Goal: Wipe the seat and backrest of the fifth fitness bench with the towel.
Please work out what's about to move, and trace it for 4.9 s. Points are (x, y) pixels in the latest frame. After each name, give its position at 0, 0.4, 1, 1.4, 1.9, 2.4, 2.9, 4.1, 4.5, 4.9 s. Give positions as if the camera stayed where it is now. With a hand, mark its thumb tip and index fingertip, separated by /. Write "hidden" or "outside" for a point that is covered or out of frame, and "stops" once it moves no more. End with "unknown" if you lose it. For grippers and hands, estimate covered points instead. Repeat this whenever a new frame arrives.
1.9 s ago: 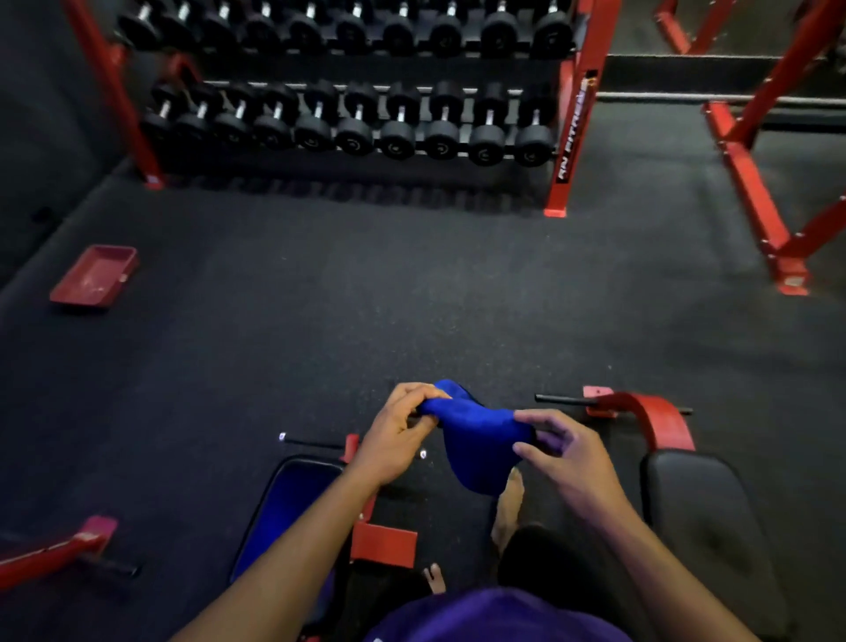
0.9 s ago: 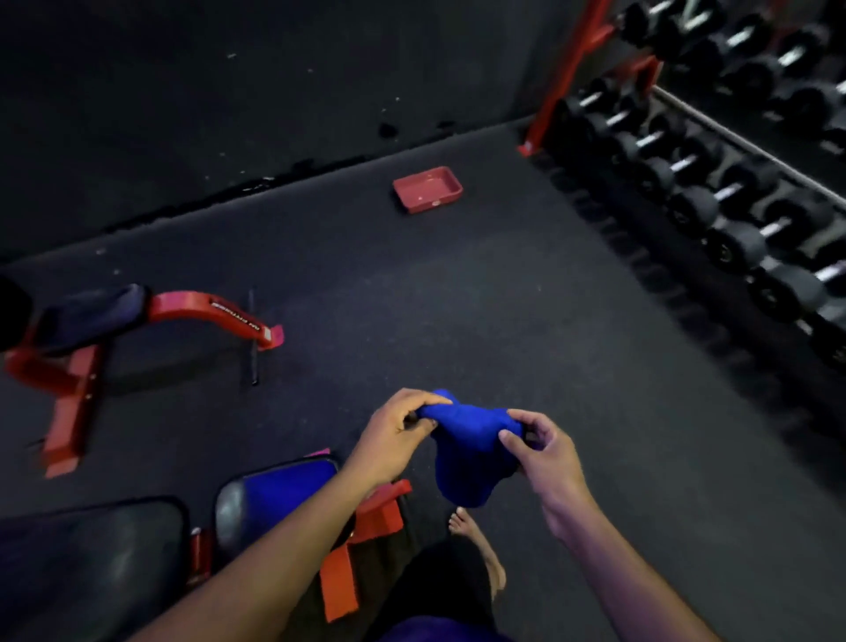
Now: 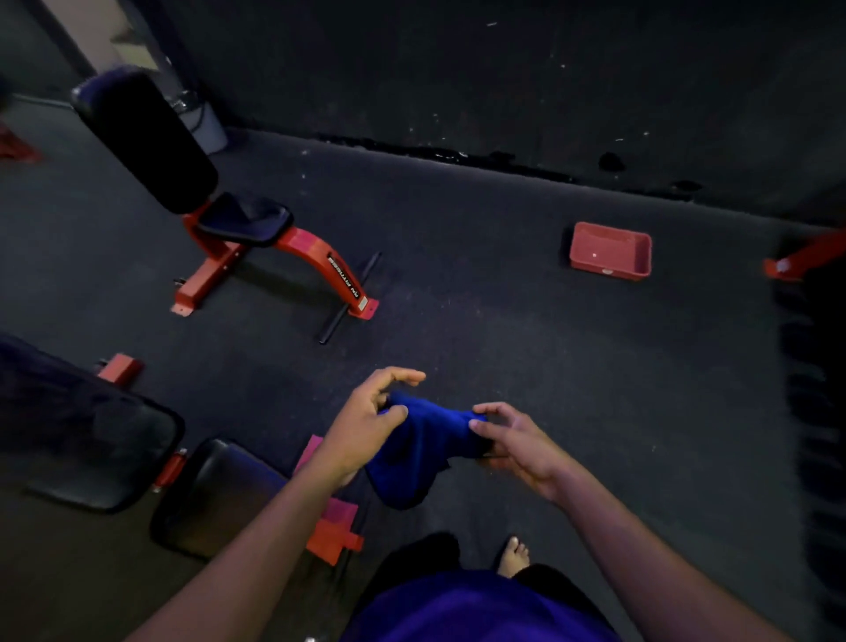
blue towel: (416, 443) (435, 356) (415, 231) (353, 178) (261, 168) (170, 130) (142, 101) (78, 53) (100, 57) (81, 70)
left hand: (398, 411)/(423, 377) (382, 339)/(391, 321) (330, 273)/(331, 268) (281, 233)/(280, 232) (200, 223)/(200, 219) (104, 187)/(105, 180) (51, 112)/(52, 108) (90, 101)/(103, 93) (116, 109)/(135, 110) (106, 98)/(135, 102)
right hand: (469, 423)/(469, 410) (454, 322)/(449, 312) (424, 219)/(415, 206) (351, 170)/(336, 160) (267, 150)/(258, 160) (177, 112)/(175, 110) (152, 89)/(148, 84) (70, 56)/(79, 58) (85, 66)/(103, 55) (62, 88)/(74, 72)

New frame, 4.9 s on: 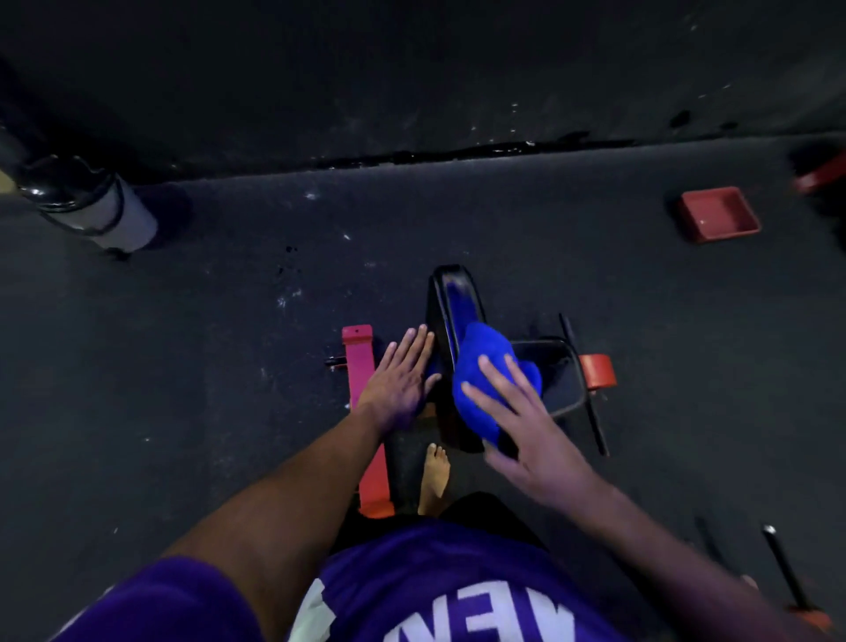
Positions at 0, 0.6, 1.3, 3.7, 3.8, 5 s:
blue towel: (486, 371) (459, 286) (462, 283) hidden (476, 450) (494, 479)
left hand: (436, 372)/(427, 333) (427, 378)/(427, 338) (401, 365)/(419, 328) unknown
right hand: (484, 440)/(464, 383) (449, 336)/(439, 289) (449, 333)/(447, 283) unknown

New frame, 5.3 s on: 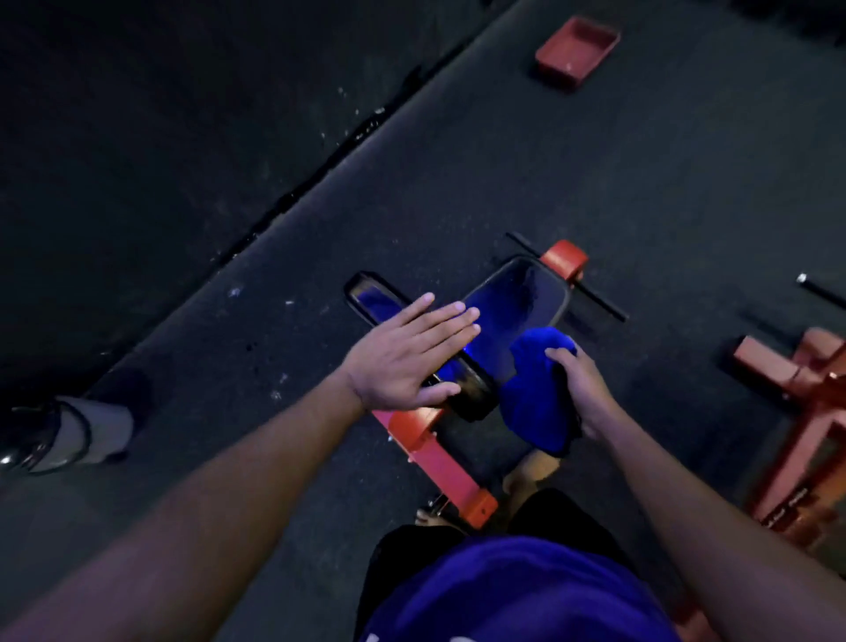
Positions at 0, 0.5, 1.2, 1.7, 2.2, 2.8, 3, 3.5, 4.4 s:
blue towel: (538, 388) (480, 311) (356, 261) (366, 278) (364, 284) (369, 302) (378, 324) (377, 308) (398, 313)
left hand: (460, 375)/(462, 319) (400, 369)/(367, 334) (375, 317)/(350, 300) (403, 304)/(375, 278) (387, 287)/(367, 267) (375, 271)/(371, 266) stops
right hand: (547, 352)/(536, 340) (480, 291)/(457, 270) (373, 260)/(344, 270) (368, 276)/(368, 290) (368, 281)/(366, 296) (371, 298)/(364, 311) (377, 321)/(379, 332) (378, 303)/(379, 315) (404, 308)/(398, 315)

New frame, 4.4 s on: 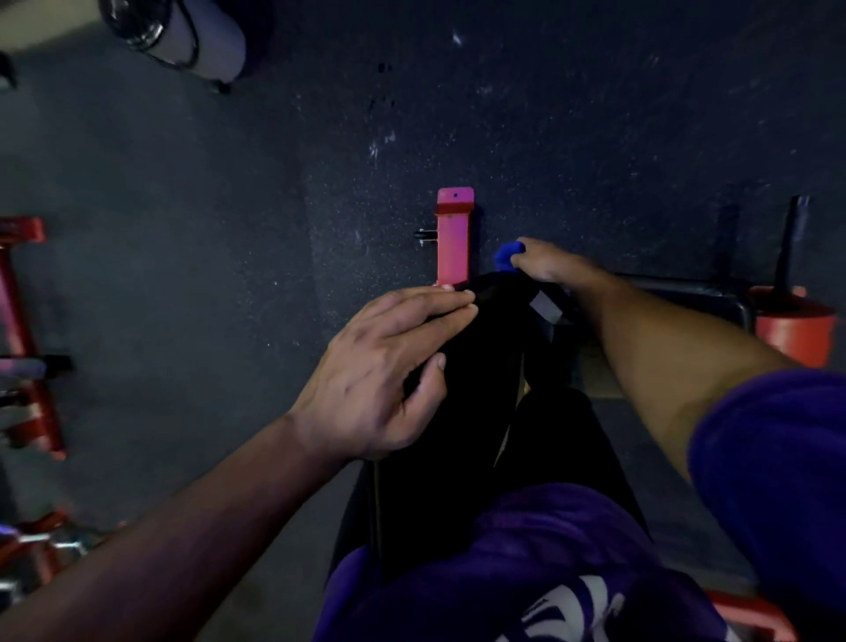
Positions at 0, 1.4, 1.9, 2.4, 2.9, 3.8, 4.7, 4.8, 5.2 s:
blue towel: (510, 257) (531, 320) (533, 315) (552, 408) (445, 603) (488, 470) (455, 366) (475, 312) (477, 423)
right hand: (522, 260)/(510, 255) (524, 338)/(524, 325) (530, 326)/(528, 313) (543, 414)/(547, 389) (404, 634)/(430, 566) (487, 457)/(503, 423) (440, 393)/(456, 337) (467, 345)/(488, 298) (463, 436)/(483, 389)

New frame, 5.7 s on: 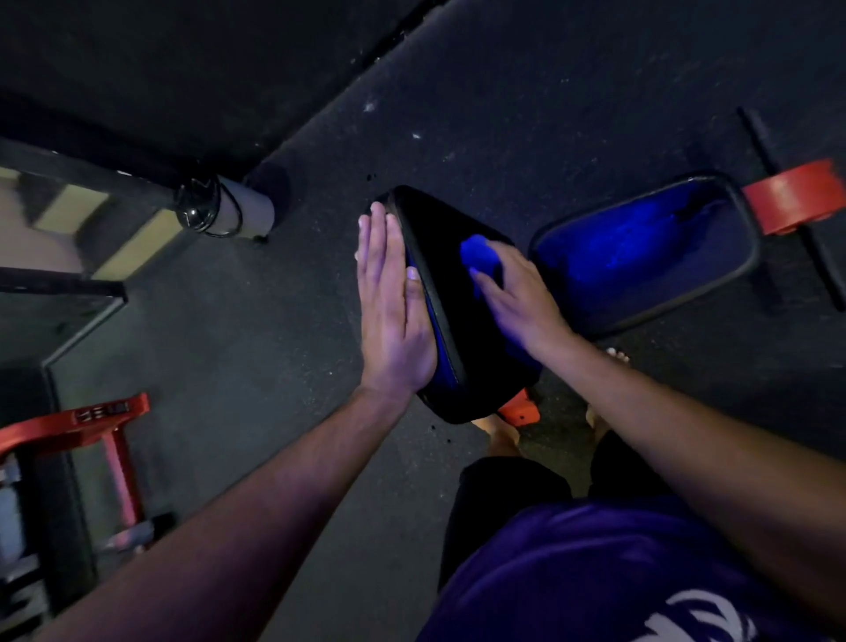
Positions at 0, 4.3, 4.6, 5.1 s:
blue towel: (480, 258) (587, 336) (688, 383) outside
left hand: (401, 268)/(384, 221) (501, 345)/(501, 321) (514, 347)/(497, 304) (621, 378)/(562, 331)
right hand: (473, 270)/(478, 249) (570, 308)/(563, 301) (649, 352)/(637, 325) outside

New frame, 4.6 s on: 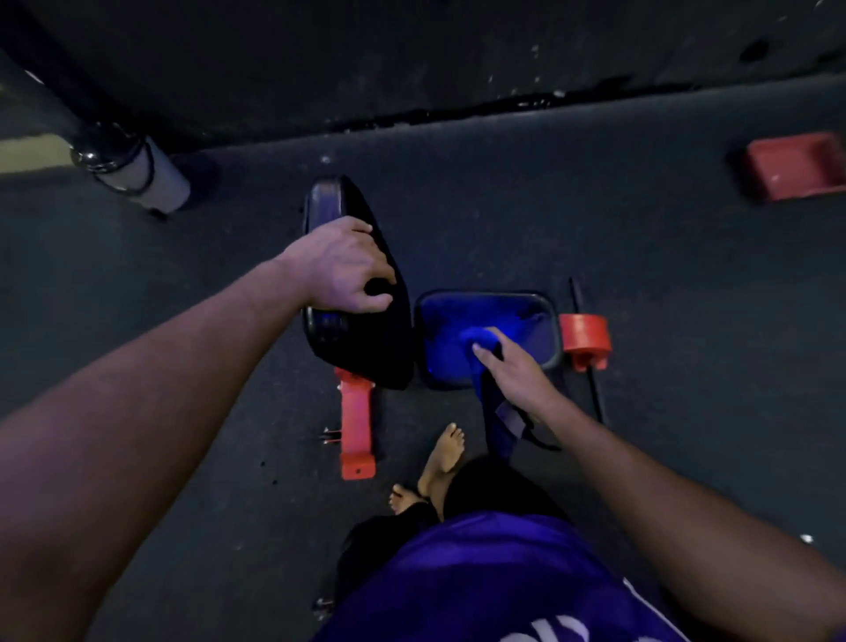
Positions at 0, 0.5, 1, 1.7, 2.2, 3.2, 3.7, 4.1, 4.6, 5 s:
blue towel: (492, 377) (637, 408) (723, 364) (659, 284) (566, 248) (505, 287) (426, 290) (523, 286) (419, 292) (505, 286)
left hand: (392, 295)/(387, 281) (452, 335)/(425, 310) (550, 390)/(520, 370) (539, 367)/(498, 369) (491, 311)/(460, 318) (469, 321)/(443, 324) stops
right hand: (474, 346)/(472, 333) (627, 364)/(618, 351) (702, 334)/(680, 324) (639, 270)/(620, 268) (571, 248)/(551, 249) (506, 288)/(492, 286) (434, 291)/(419, 291) (528, 291)/(509, 289) (426, 293)/(413, 295) (508, 289)/(491, 286)

